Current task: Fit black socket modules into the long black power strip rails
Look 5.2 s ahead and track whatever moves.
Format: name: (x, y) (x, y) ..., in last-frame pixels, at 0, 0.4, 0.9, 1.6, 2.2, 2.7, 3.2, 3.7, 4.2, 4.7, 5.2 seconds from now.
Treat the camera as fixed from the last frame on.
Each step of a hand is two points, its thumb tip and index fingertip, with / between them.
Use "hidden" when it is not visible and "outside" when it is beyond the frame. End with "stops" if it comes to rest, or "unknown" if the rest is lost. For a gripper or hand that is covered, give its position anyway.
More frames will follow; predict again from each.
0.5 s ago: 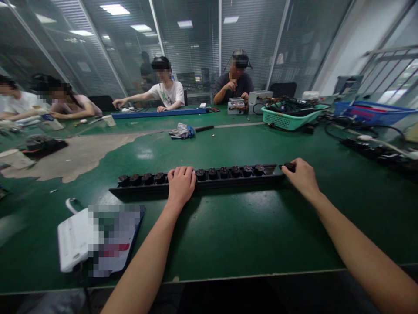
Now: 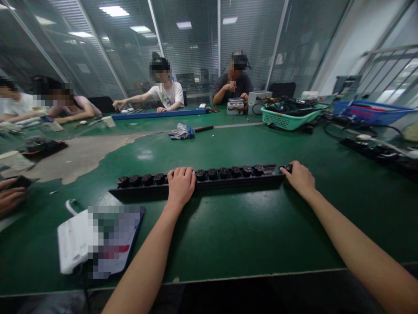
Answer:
right hand: (281, 169)/(288, 167) (290, 163)/(292, 159) (255, 171)/(260, 169) (253, 169)/(261, 169) (254, 168)/(261, 169) (254, 168)/(260, 168) (255, 168)/(262, 167) (256, 169)/(264, 168) (256, 169)/(265, 168) (259, 167)/(267, 167) (261, 168)/(268, 167)

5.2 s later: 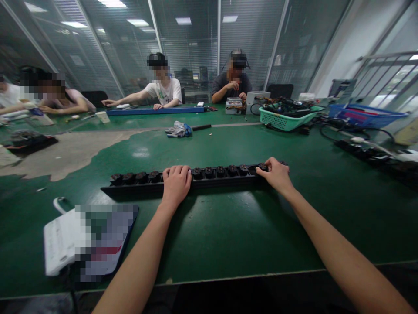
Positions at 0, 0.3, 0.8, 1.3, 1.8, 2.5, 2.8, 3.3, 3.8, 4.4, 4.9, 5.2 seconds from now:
black socket module: (285, 166) (285, 166) (285, 166) (285, 166) (285, 166) (285, 166) (285, 166) (285, 166) (285, 166) (285, 166) (273, 159) (268, 153)
black socket module: (263, 167) (264, 167) (267, 167) (268, 167) (271, 166) (272, 167) (274, 166) (278, 166) (282, 165) (291, 165) (282, 163) (270, 158)
right hand: (258, 168)/(265, 167) (259, 167)/(266, 167) (261, 167)/(269, 167) (262, 168)/(270, 166) (264, 167)/(272, 166) (266, 168)/(273, 166) (268, 167)/(275, 166) (272, 167)/(279, 165) (275, 167)/(283, 165) (284, 166)/(294, 165) (276, 164)/(282, 162) (281, 159)/(278, 158)

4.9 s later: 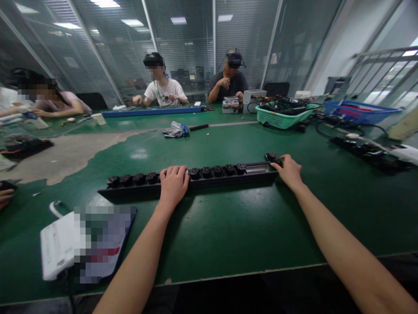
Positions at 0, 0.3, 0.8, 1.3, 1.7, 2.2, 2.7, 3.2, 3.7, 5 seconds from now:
black socket module: (279, 161) (267, 156) stops
black socket module: (240, 168) (240, 168) (242, 169) (242, 169) (242, 169) (244, 168) (244, 168) (246, 168) (247, 167) (253, 166)
right hand: (273, 162)/(279, 160) (278, 157)/(275, 156) (238, 171)/(241, 167) (237, 169)/(243, 171) (238, 169)/(243, 170) (239, 169)/(245, 169) (240, 169)/(244, 167) (242, 169)/(245, 166) (242, 169)/(246, 167) (247, 168)/(250, 165)

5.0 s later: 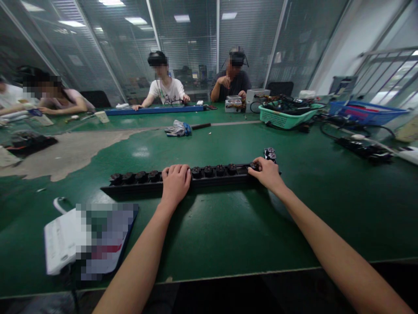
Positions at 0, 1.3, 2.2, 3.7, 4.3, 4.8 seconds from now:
black socket module: (255, 166) (261, 166) (266, 165) (275, 164) (279, 163) (289, 164)
right hand: (249, 168)/(252, 164) (256, 167)/(258, 164) (261, 167)/(263, 164) (269, 166)/(273, 162) (272, 166)/(276, 162) (283, 167)/(289, 164)

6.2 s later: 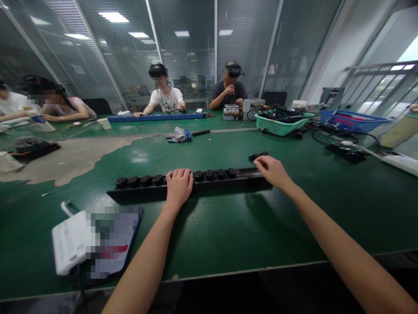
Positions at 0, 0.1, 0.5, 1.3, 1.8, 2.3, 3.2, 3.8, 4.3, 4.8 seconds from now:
black socket module: (231, 173) (231, 173) (232, 173) (232, 172) (233, 172) (234, 173) (236, 172) (237, 171) stops
right hand: (256, 163)/(255, 164) (240, 170)/(242, 168) (228, 175)/(233, 172) (228, 174)/(233, 173) (229, 173)/(233, 173) (229, 173)/(234, 173) (232, 173)/(236, 172) (233, 173)/(238, 173) stops

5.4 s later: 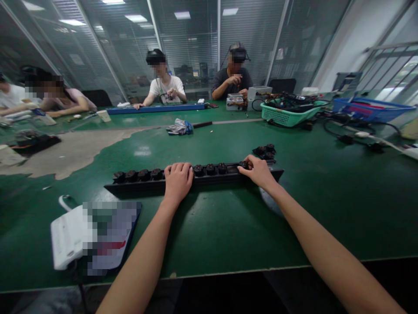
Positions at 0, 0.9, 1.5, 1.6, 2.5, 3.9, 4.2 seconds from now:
black socket module: (244, 165) (246, 164) (247, 165) (248, 165) (249, 164) (253, 164) (254, 164)
right hand: (239, 167)/(245, 167) (242, 167)/(248, 166) (243, 167)/(247, 166) (243, 167)/(247, 165) (245, 167)/(250, 166) (248, 166)/(253, 165) (249, 165)/(254, 165)

